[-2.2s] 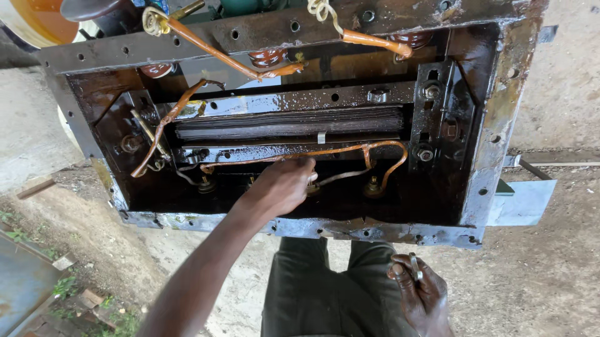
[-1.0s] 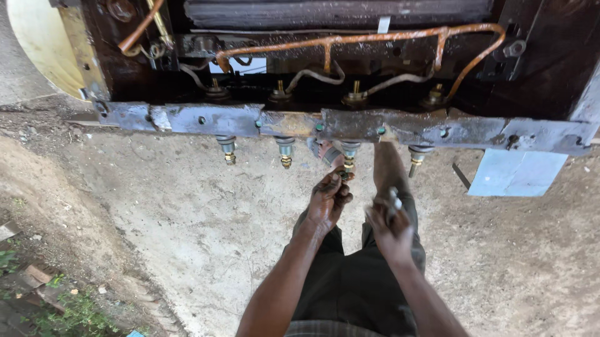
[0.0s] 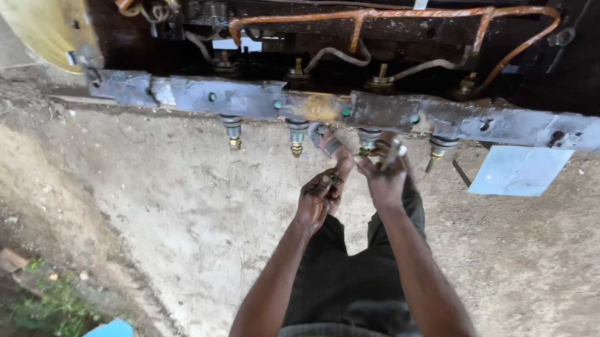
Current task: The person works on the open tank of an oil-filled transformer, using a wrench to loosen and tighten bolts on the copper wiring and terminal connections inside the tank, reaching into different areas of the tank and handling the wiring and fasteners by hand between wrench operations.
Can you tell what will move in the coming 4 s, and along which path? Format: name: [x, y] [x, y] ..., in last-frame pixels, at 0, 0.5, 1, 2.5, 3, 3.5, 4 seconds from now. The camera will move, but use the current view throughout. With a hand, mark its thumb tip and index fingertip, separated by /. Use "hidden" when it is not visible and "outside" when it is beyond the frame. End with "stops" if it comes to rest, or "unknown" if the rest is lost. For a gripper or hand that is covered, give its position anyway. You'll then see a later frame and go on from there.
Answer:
steel open-ended wrench: [391, 157] [389, 152] [391, 155] [377, 195] [373, 198] [372, 195] [370, 194]
small brass nut: [334, 180] [348, 169] [351, 166] [357, 160] stops
left hand: [330, 180]/[335, 171] [344, 174]/[349, 160] [348, 171]/[353, 158] [359, 166]/[363, 160] [379, 153]/[365, 158] [371, 163]/[358, 159] [364, 162]/[349, 165]
right hand: [362, 154]/[381, 140] [380, 148]/[385, 138] [378, 149]/[380, 139] [360, 190]/[361, 187] [357, 190]/[357, 186] stops

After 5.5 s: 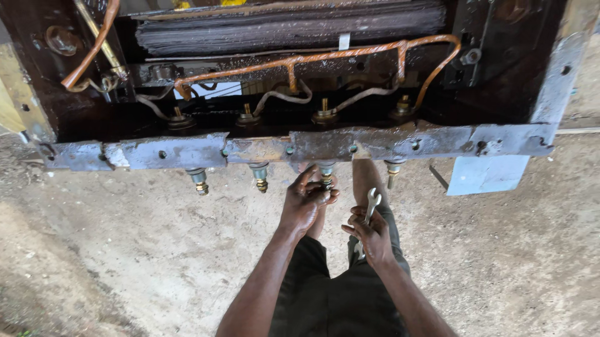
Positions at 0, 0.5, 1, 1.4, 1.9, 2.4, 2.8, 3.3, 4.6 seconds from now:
steel open-ended wrench: [367, 221] [381, 217] [422, 258] [475, 223] [406, 128] [361, 146] [371, 133] [366, 132] hidden
left hand: [329, 194]/[315, 166] [345, 184]/[338, 180] [345, 189]/[339, 186] [330, 197]/[321, 183] [387, 111]/[386, 116] [383, 136]/[384, 118] [383, 106]/[388, 115] [377, 127]/[379, 120] [355, 135]/[379, 131]
right hand: [354, 220]/[353, 210] [369, 219]/[366, 210] [426, 269]/[408, 256] [507, 227]/[509, 198] [409, 189]/[390, 153] [326, 177]/[333, 173] [343, 185]/[344, 163] [328, 153]/[329, 141] [315, 173]/[304, 154]

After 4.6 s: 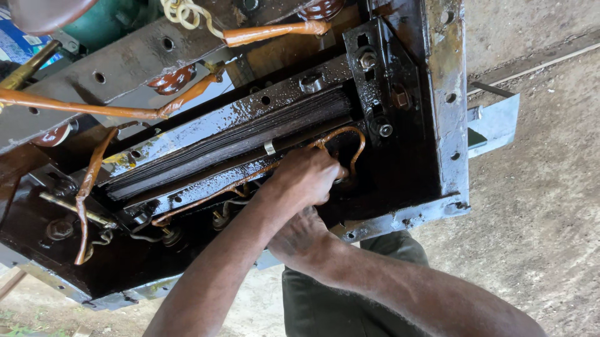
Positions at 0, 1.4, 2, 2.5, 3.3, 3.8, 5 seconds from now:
steel open-ended wrench: hidden [328, 186] [326, 186] [341, 240] [314, 197] [328, 183] [346, 214]
left hand: [316, 191]/[338, 176] [320, 180]/[339, 163] [325, 180]/[338, 162] [318, 213]/[326, 183] [324, 207]/[316, 182] [327, 192]/[331, 174] [344, 192]/[347, 183]
right hand: [291, 237]/[278, 221] [289, 236]/[279, 221] [293, 239]/[289, 230] [357, 315]/[336, 298] [295, 264]/[294, 255] [284, 244]/[282, 231] [333, 270]/[329, 243]

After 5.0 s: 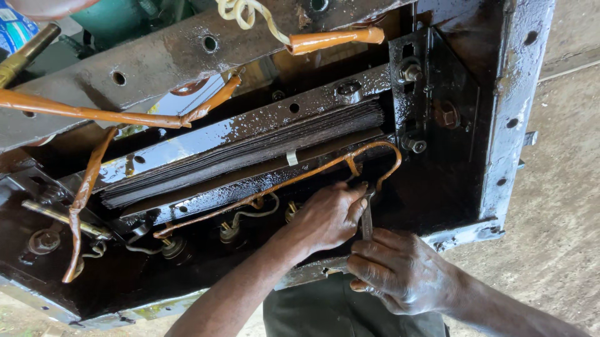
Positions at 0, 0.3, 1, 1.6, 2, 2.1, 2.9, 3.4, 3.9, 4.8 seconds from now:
steel open-ended wrench: [367, 229] [370, 230] [393, 224] [402, 253] [395, 260] [395, 261] [402, 263] [401, 255] [392, 248] [387, 246]
left hand: [362, 204]/[363, 193] [364, 205]/[367, 184] [353, 217]/[368, 206] [342, 198]/[349, 187] [340, 189]/[346, 176] [345, 189]/[345, 179] [336, 187]/[332, 186] [329, 188]/[341, 178] [342, 190]/[344, 182] [346, 192]/[351, 177]
right hand: [355, 290]/[353, 262] [356, 294]/[360, 267] [400, 295]/[417, 278] [425, 320]/[423, 298] [407, 330]/[420, 317] [397, 329]/[413, 319] outside/[410, 334] [386, 321]/[409, 325] [373, 309]/[394, 304] [374, 289]/[381, 280]

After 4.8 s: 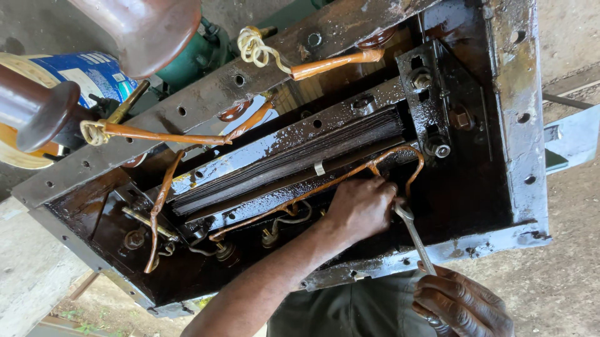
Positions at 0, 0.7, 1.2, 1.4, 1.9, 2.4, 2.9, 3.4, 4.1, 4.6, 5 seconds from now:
steel open-ended wrench: [423, 256] [425, 257] [417, 257] [423, 260] [412, 260] [370, 235] [373, 227] [372, 227] [401, 243] [351, 234] [381, 226]
left hand: [383, 204]/[388, 189] [383, 196]/[384, 184] [376, 197]/[385, 185] [380, 195]/[387, 187] [371, 215]/[369, 217] [357, 212]/[365, 216] [380, 216]/[382, 208] [370, 218]/[375, 219] [368, 204]/[371, 199] [368, 212]/[379, 196] [371, 207]/[381, 194]
right hand: [411, 302]/[415, 291] [418, 304]/[418, 290] [407, 309]/[413, 294] [414, 318]/[416, 299] [412, 333]/[403, 302] [346, 275]/[348, 268] [347, 266]/[347, 260] [353, 278]/[357, 265] [409, 302]/[390, 294] [334, 265]/[332, 258] [389, 267]/[370, 258]

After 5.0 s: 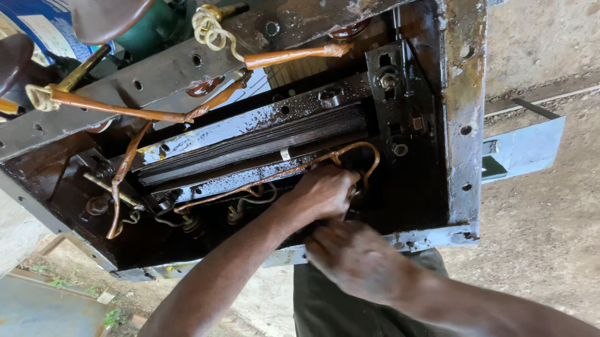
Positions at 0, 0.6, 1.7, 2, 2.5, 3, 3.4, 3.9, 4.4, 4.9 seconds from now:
steel open-ended wrench: [341, 213] [371, 278] [594, 240] [465, 139] [457, 131] [454, 133] [456, 129] [456, 117] [458, 115] [456, 120]
left hand: [337, 194]/[349, 182] [334, 193]/[348, 181] [346, 170]/[350, 159] [350, 157]/[347, 155] [343, 160]/[344, 160] [343, 163]/[349, 157] [343, 161]/[346, 164] [352, 162]/[348, 171] [352, 163]/[350, 171] [350, 159]/[360, 148]
right hand: [343, 251]/[327, 242] [426, 330]/[407, 319] [499, 237]/[503, 211] [469, 133]/[477, 116] [459, 138]/[465, 111] [453, 137]/[465, 115] [455, 133]/[468, 111] [455, 122]/[471, 110] [458, 122]/[472, 107] [455, 123]/[472, 112]

